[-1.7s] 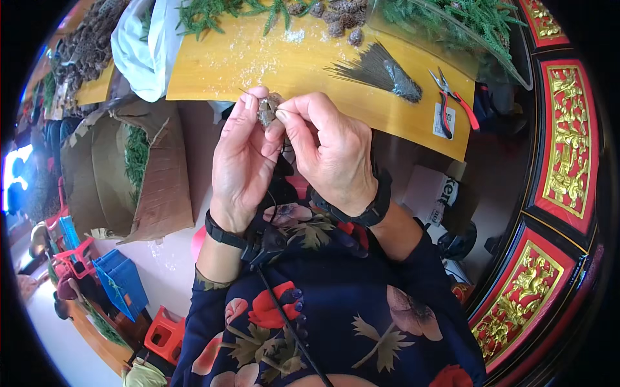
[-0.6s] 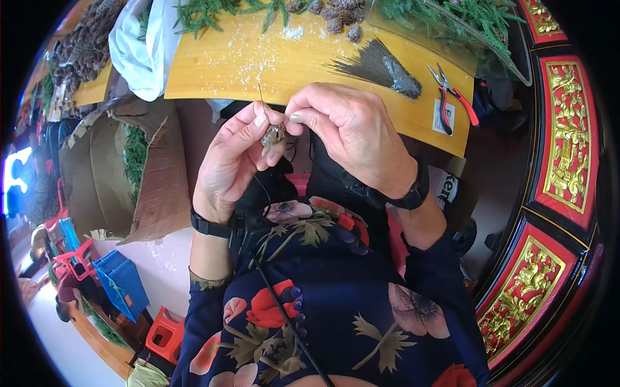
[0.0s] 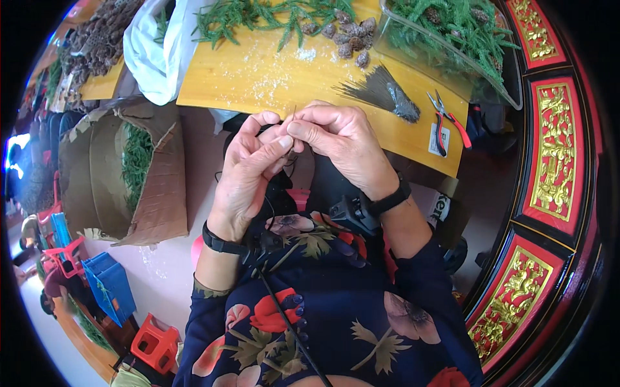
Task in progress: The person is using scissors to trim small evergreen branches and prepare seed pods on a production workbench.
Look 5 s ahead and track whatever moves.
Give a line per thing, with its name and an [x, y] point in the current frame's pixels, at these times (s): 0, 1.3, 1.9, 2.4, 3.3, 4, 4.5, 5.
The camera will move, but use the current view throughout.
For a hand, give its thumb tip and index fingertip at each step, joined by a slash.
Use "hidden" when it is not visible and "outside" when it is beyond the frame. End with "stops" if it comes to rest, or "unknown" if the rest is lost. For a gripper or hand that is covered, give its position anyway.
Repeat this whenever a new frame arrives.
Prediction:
small brown pine cone with wire: [268, 133] [250, 178] [236, 182] [247, 151] [294, 102] [349, 82] [360, 126] [330, 127]
green evergreen sprig: [291, 23] [291, 23] [291, 23] [291, 23] [291, 23] [291, 23] [291, 13] [259, 34]
left hand: [282, 128]/[285, 117] [245, 169]/[255, 178] [244, 186]/[251, 188] [247, 154]/[260, 158] [304, 106]/[302, 95] [361, 90]/[350, 55] [291, 29]/[285, 21] [239, 45]/[248, 29]
right hand: [293, 129]/[283, 128] [263, 166]/[250, 159] [258, 179]/[245, 178] [278, 138]/[250, 136] [314, 94]/[314, 86] [366, 81]/[361, 78] [378, 122]/[373, 122] [349, 117]/[341, 115]

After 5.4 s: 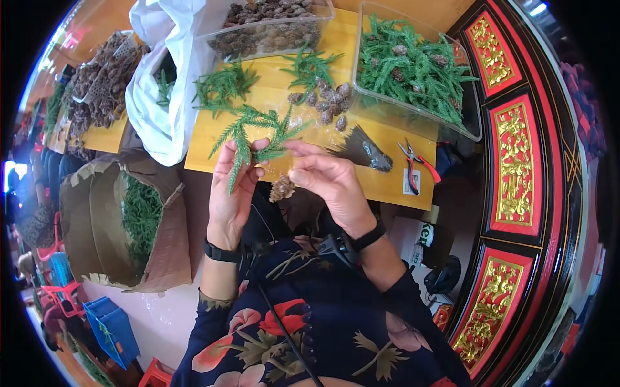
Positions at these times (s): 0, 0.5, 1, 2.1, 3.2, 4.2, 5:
small brown pine cone with wire: [282, 189] [287, 192] [304, 189] [286, 203] [306, 201] [316, 176] [324, 184]
green evergreen sprig: [256, 137] [257, 137] [265, 135] [273, 150] [293, 151] [303, 147] [298, 155]
left hand: [244, 155]/[245, 138] [248, 161]/[249, 148] [258, 160]/[256, 155] [256, 170]/[262, 156] [282, 157]/[284, 153] [256, 159]/[262, 156] [274, 158]/[279, 159]
right hand: [294, 173]/[290, 171] [298, 182]/[294, 179] [317, 177]/[314, 175] [302, 182]/[295, 177] [316, 190]/[313, 190] [327, 163]/[319, 162] [331, 182]/[333, 178]

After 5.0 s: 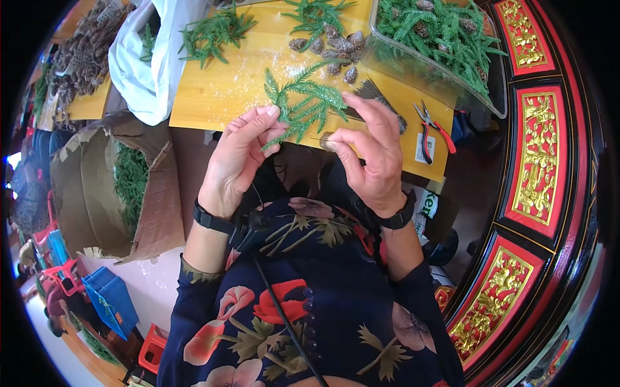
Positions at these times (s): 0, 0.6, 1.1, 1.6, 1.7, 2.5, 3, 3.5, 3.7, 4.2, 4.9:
small brown pine cone with wire: [328, 142] [318, 141] [328, 144] [326, 134] [334, 133] [333, 154] [325, 151] [374, 115] [392, 103] [321, 146] [329, 147]
green evergreen sprig: [298, 106] [308, 116] [312, 126] [294, 108] [292, 122] [273, 131] [294, 138] [332, 136] [317, 116] [312, 113] [310, 119]
left hand: [268, 110]/[275, 111] [283, 118]/[289, 118] [300, 121]/[299, 120] [283, 112]/[279, 110] [272, 107]/[271, 104] [280, 116]/[300, 122] [282, 113]/[288, 90] [311, 137]/[315, 123] [301, 131]/[297, 121] [299, 118]/[303, 108] [261, 95]/[299, 109]
right hand: [337, 141]/[340, 135] [330, 138]/[332, 133] [342, 132]/[336, 131] [342, 123]/[337, 120] [351, 122]/[345, 119] [342, 139]/[345, 134] [335, 137]/[334, 134] [341, 127]/[329, 121] [402, 100]/[394, 87] [332, 134]/[334, 132] [335, 131]/[341, 128]

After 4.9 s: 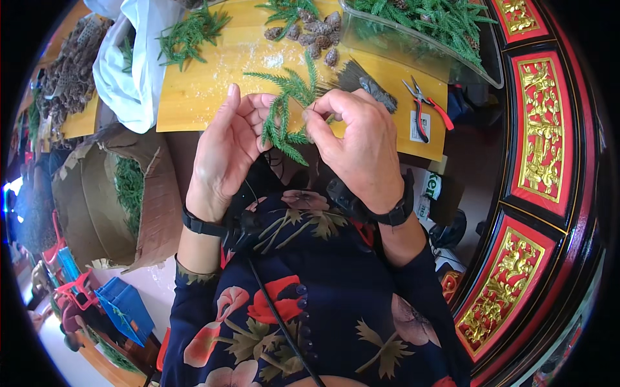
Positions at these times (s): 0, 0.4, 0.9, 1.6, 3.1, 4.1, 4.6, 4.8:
small brown pine cone with wire: [309, 134] [310, 129] [311, 122] [309, 124] [301, 144] [320, 131] [323, 131] [319, 138]
green evergreen sprig: [287, 106] [284, 113] [294, 93] [260, 79] [276, 141] [290, 120] [292, 108] [291, 108]
left hand: [233, 89]/[274, 98] [253, 101]/[275, 101] [278, 120]/[277, 107] [258, 128]/[262, 112] [272, 115]/[263, 80] [269, 111]/[279, 106] [269, 114]/[274, 109] [274, 112]/[278, 102]
right hand: [313, 115]/[320, 111] [311, 116]/[316, 111] [316, 107]/[321, 103] [316, 111]/[322, 101] [303, 135]/[304, 129] [330, 113]/[325, 113] [335, 114]/[335, 111] [326, 121]/[330, 119]

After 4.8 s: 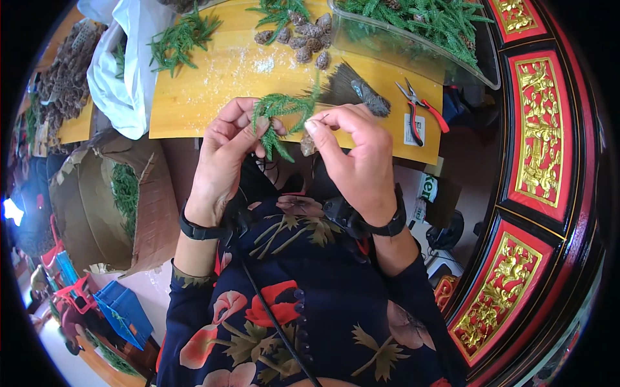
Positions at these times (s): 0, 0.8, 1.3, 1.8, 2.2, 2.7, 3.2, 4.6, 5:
small brown pine cone with wire: [309, 144] [300, 147] hidden hidden hidden [300, 155] [305, 138] hidden hidden
green evergreen sprig: [281, 114] [286, 110] [279, 101] [277, 98] [275, 99] [279, 126] [270, 125] [279, 114] [279, 119]
left hand: [264, 119]/[268, 108] [259, 113]/[267, 110] [262, 119]/[266, 114] [275, 132]/[270, 124] [269, 131]/[259, 120] [256, 126]/[257, 113] [243, 124]/[247, 103] [249, 121]/[263, 123] [257, 122]/[268, 117]
right hand: [316, 127]/[321, 124] [306, 134]/[311, 131] [307, 135]/[311, 132] [307, 137]/[312, 136] [304, 142]/[309, 139] [305, 140]/[310, 137] [313, 120]/[318, 117] [294, 136]/[300, 133] [289, 133]/[296, 132]

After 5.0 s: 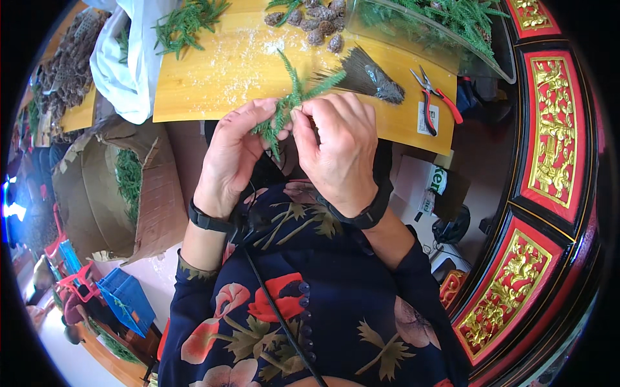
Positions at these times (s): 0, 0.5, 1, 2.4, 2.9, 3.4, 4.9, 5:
small brown pine cone with wire: hidden [281, 123] hidden [262, 164] [250, 148] hidden [252, 130] [255, 132]
green evergreen sprig: [290, 102] [283, 102] [291, 93] [272, 153] [263, 137] [260, 132] [273, 107] [275, 110]
red and black handled pliers: [431, 95] [431, 95] [431, 95] hidden hidden hidden [421, 103] [413, 99]
left hand: [266, 104]/[278, 100] [248, 103]/[263, 101] [270, 109]/[279, 102] [269, 135]/[272, 142] [250, 122]/[259, 126] [251, 122]/[262, 126] [247, 104]/[257, 101] [248, 105]/[258, 102]
right hand: [300, 116]/[308, 115] [281, 132]/[288, 120] [284, 122]/[304, 109] [272, 118]/[266, 113] [258, 110]/[244, 94] [285, 118]/[278, 104] [428, 120]/[444, 109] [421, 118]/[434, 106]

